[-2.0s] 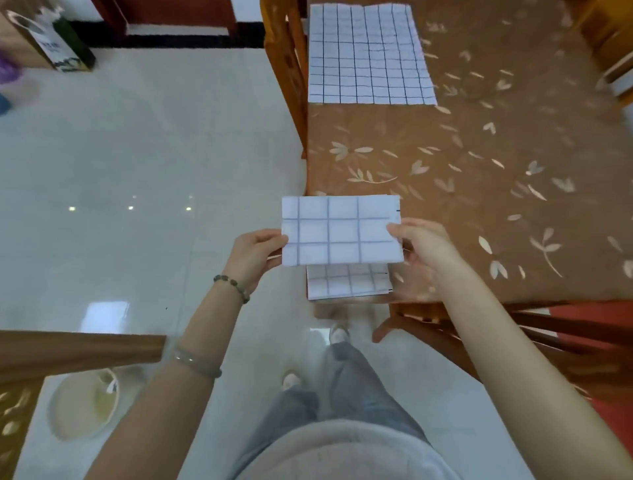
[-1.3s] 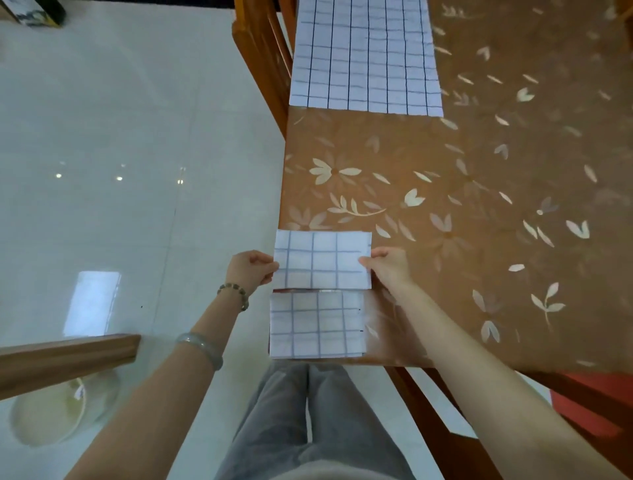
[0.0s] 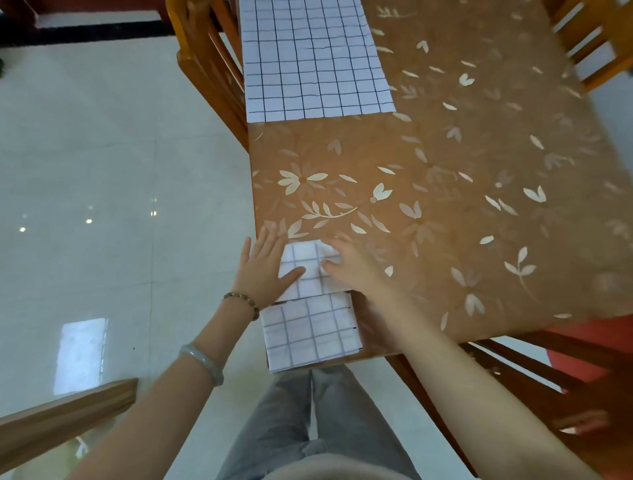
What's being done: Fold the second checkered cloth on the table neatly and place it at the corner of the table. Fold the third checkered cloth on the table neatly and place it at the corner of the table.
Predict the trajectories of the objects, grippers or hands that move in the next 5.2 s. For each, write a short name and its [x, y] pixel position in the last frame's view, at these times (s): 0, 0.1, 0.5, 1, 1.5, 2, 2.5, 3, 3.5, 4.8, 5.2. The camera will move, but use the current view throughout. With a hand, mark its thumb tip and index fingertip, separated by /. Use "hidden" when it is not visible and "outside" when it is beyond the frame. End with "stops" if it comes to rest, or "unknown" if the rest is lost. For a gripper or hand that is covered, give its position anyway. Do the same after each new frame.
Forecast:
left hand: [302, 263]/[285, 229] [311, 254]/[298, 218] [502, 357]/[488, 219] outside outside outside outside outside outside outside outside
right hand: [324, 260]/[322, 237] [329, 262]/[328, 235] [543, 367]/[621, 295] outside outside outside outside outside outside outside outside

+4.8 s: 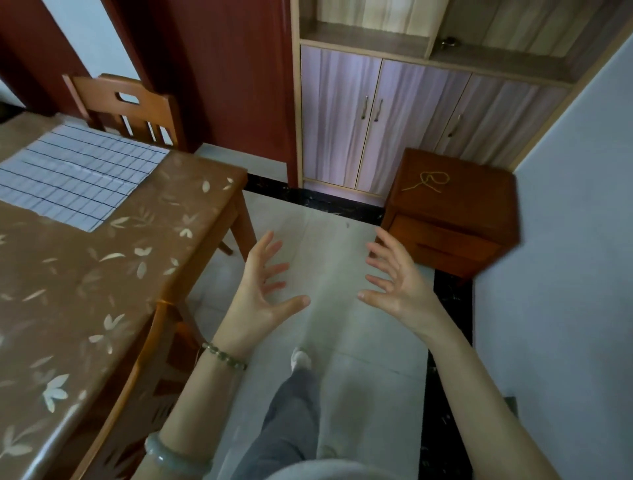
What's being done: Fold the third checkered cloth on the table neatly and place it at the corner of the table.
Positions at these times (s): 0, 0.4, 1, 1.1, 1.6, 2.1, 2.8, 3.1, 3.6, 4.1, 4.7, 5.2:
left hand: [311, 299]/[274, 229] [306, 168]/[278, 124] [298, 73]/[270, 52] [296, 60]/[267, 41] [257, 28]/[223, 13] [193, 16]/[156, 6] [124, 13]/[85, 15] [109, 24]/[74, 24] [77, 47]/[45, 55] [62, 97]/[36, 110] [114, 177]/[133, 190] [119, 183]/[127, 178]
right hand: [353, 294]/[374, 230] [337, 159]/[351, 116] [315, 75]/[316, 47] [310, 61]/[309, 36] [266, 29]/[253, 11] [199, 9]/outside [126, 13]/outside [103, 17]/[65, 4] [60, 40]/[10, 31] [36, 81]/outside [88, 153]/[57, 173] [94, 156]/[60, 177]

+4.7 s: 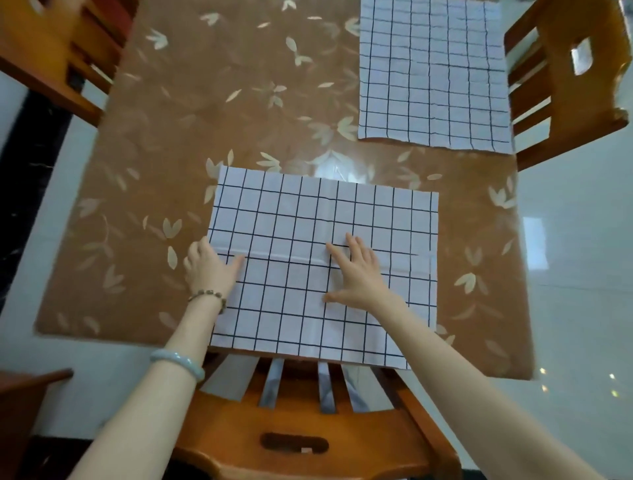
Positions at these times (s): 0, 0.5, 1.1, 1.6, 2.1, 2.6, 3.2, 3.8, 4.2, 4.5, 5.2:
white checkered cloth: [323, 262] [321, 263] [290, 255] [334, 247] [341, 267] [342, 271] [341, 270] [342, 271] [341, 269] stops
left hand: [242, 252]/[205, 239] [221, 239]/[214, 251] [203, 198]/[190, 220] [359, 228]/[353, 232] [316, 235]/[313, 219] [310, 237]/[300, 206] [322, 213]/[308, 185] [324, 211]/[311, 179] [322, 259]/[313, 236] [308, 269]/[293, 232] [304, 323]/[301, 278]
right hand: [322, 295]/[329, 238] [320, 299]/[329, 239] [287, 286]/[300, 230] [387, 215]/[375, 222] [390, 250]/[391, 252] [400, 240]/[401, 236] [380, 213]/[382, 200] [382, 213]/[396, 193] [331, 263]/[338, 244] [379, 273]/[395, 247] [375, 320]/[385, 286]

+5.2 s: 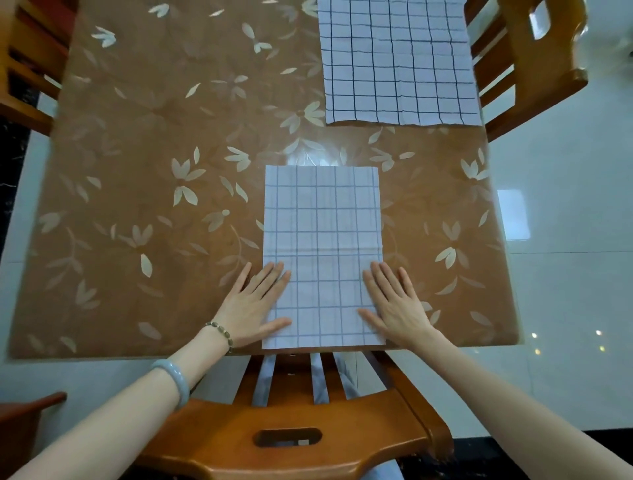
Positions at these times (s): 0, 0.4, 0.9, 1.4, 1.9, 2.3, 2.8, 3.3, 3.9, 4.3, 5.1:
white checkered cloth: [323, 254] [324, 254] [323, 255] [325, 257] [325, 256] [321, 251] [317, 256] [316, 247] stops
left hand: [289, 316]/[283, 272] [272, 197]/[255, 178] [278, 173]/[266, 169] [286, 196]/[285, 192] [262, 215]/[272, 203] [261, 245]/[257, 234] [260, 282]/[248, 271] [258, 267]/[253, 261] [253, 265]/[250, 259] [261, 276]/[276, 259] [294, 239]/[285, 212]
right hand: [361, 305]/[368, 270] [380, 197]/[377, 190] [368, 196]/[371, 185] [395, 170]/[372, 200] [389, 186]/[390, 189] [380, 245]/[384, 245] [370, 279]/[374, 280] [366, 263]/[367, 269] [366, 272]/[378, 274] [353, 252]/[356, 242] [308, 236]/[316, 215]

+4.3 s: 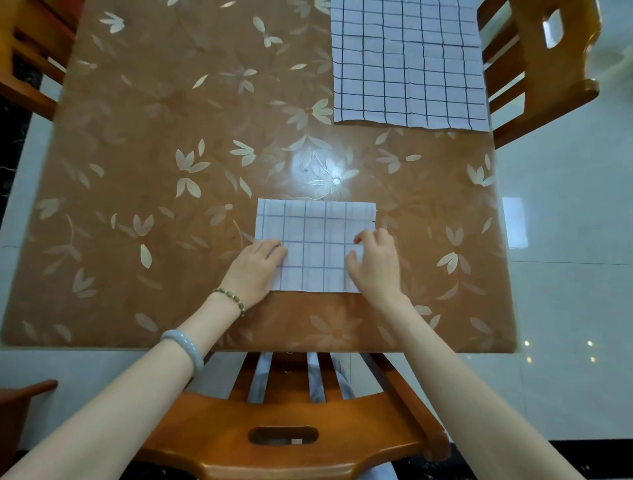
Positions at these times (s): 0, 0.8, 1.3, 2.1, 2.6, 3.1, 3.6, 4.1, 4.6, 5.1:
white checkered cloth: [315, 245] [315, 246] [314, 244] [316, 243] [320, 246] [317, 261] [318, 260] [322, 285] [320, 290] [319, 292]
left hand: [261, 272]/[278, 255] [297, 236]/[289, 209] [301, 233]/[288, 201] [281, 231]/[248, 208] [285, 234]/[285, 227] [276, 247]/[277, 237] [279, 224]/[280, 226] [284, 256]/[278, 253] [279, 273]/[268, 263] [279, 274]/[268, 261]
right hand: [356, 252]/[359, 242] [311, 234]/[320, 214] [311, 226]/[316, 201] [349, 225]/[365, 204] [346, 221]/[348, 192] [340, 225]/[341, 225] [360, 239]/[358, 244] [365, 254]/[363, 255] [363, 276]/[369, 272] [362, 281]/[365, 279]

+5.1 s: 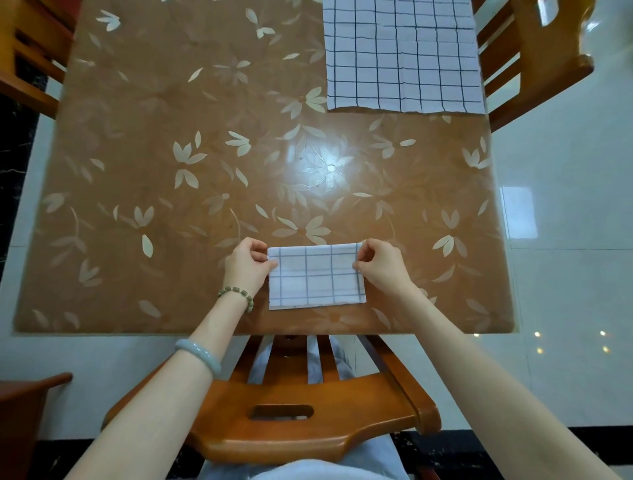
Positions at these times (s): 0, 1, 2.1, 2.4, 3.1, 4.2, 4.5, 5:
white checkered cloth: [315, 276] [316, 274] [315, 274] [318, 274] [313, 270] outside outside outside
left hand: [276, 259]/[266, 248] [318, 289]/[309, 254] [308, 295]/[292, 242] [302, 302]/[289, 239] [294, 267]/[288, 262] outside outside outside
right hand: [358, 265]/[360, 262] [309, 270]/[309, 248] [323, 277]/[335, 246] [345, 274]/[348, 238] [343, 261]/[340, 255] outside outside outside

